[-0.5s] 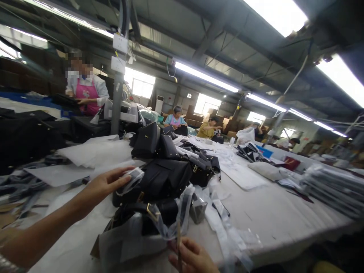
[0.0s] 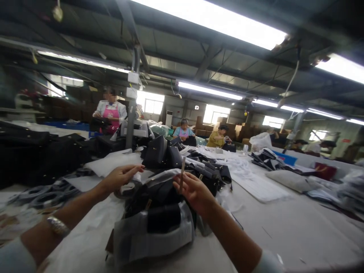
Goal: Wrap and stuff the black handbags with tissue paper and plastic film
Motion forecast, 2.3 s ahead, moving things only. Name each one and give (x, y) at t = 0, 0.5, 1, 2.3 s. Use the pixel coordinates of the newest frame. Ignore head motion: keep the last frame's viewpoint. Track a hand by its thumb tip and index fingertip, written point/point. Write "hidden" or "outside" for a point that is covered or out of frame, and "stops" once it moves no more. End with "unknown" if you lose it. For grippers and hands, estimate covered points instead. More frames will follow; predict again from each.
coiled strap in plastic film: (128, 188) (124, 195) (126, 197) hidden
narrow paper strip: (183, 174) (174, 175) (175, 172) hidden
left hand: (142, 167)/(144, 168) (144, 198)/(148, 197) (153, 193)/(154, 193) unknown
right hand: (183, 175)/(182, 174) (175, 175)/(173, 174) (177, 175)/(171, 176) (169, 190)/(168, 177)

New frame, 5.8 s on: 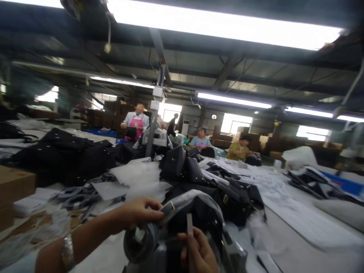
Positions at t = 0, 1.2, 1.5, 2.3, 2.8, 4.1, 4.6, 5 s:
black handbag with wrapped handle: (182, 239) (165, 258) (171, 255) (191, 251) (194, 250) (176, 249) (180, 258) (182, 257)
coiled strap in plastic film: (140, 241) (128, 224) (143, 199) hidden hidden hidden hidden hidden
narrow paper strip: (190, 237) (165, 208) hidden hidden hidden (186, 232) (189, 227) (187, 218)
left hand: (167, 216)/(164, 219) (147, 188)/(154, 200) (150, 186)/(155, 172) (188, 199)/(188, 190) (194, 209)/(196, 202) (186, 214)/(190, 199) (188, 213)/(189, 190) (184, 203)/(184, 186)
right hand: (188, 233)/(183, 232) (162, 215)/(162, 225) (160, 215)/(159, 222) (161, 216)/(159, 217) (161, 216)/(158, 223) (183, 214)/(174, 227) (186, 203)/(176, 209) (187, 205)/(179, 212)

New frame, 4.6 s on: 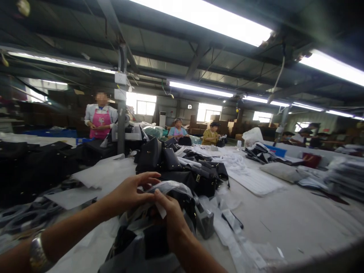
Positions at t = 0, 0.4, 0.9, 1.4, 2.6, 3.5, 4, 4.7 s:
black handbag with wrapped handle: (152, 235) (154, 233) (146, 234) (145, 242) (150, 231) (156, 232) (153, 234) (133, 255)
narrow paper strip: (160, 208) (159, 201) (154, 199) (153, 202) (164, 222) (157, 207) (153, 198) (145, 196)
left hand: (159, 197)/(161, 176) (154, 189)/(155, 174) (151, 190)/(155, 194) (151, 191)/(152, 200) (149, 189)/(147, 192) (152, 194)/(152, 196) (152, 196)/(156, 200) (149, 197)/(152, 184)
right hand: (156, 188)/(148, 196) (157, 190)/(151, 198) (152, 191)/(147, 200) (152, 193)/(146, 200) (169, 225)/(167, 220) (151, 206)/(149, 199) (150, 213)/(152, 204) (145, 213)/(146, 202)

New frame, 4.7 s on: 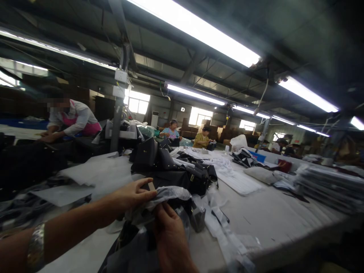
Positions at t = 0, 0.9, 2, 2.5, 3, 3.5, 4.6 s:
black handbag with wrapped handle: (145, 239) (148, 230) (143, 239) (148, 238) (153, 236) (159, 234) (184, 218)
narrow paper strip: (152, 190) (162, 191) (156, 199) (159, 197) (162, 195) (165, 193) hidden
left hand: (158, 190)/(155, 180) (160, 195)/(151, 199) (154, 203)/(159, 198) unknown
right hand: (157, 202)/(154, 194) (158, 200)/(156, 199) (150, 214)/(151, 208) unknown

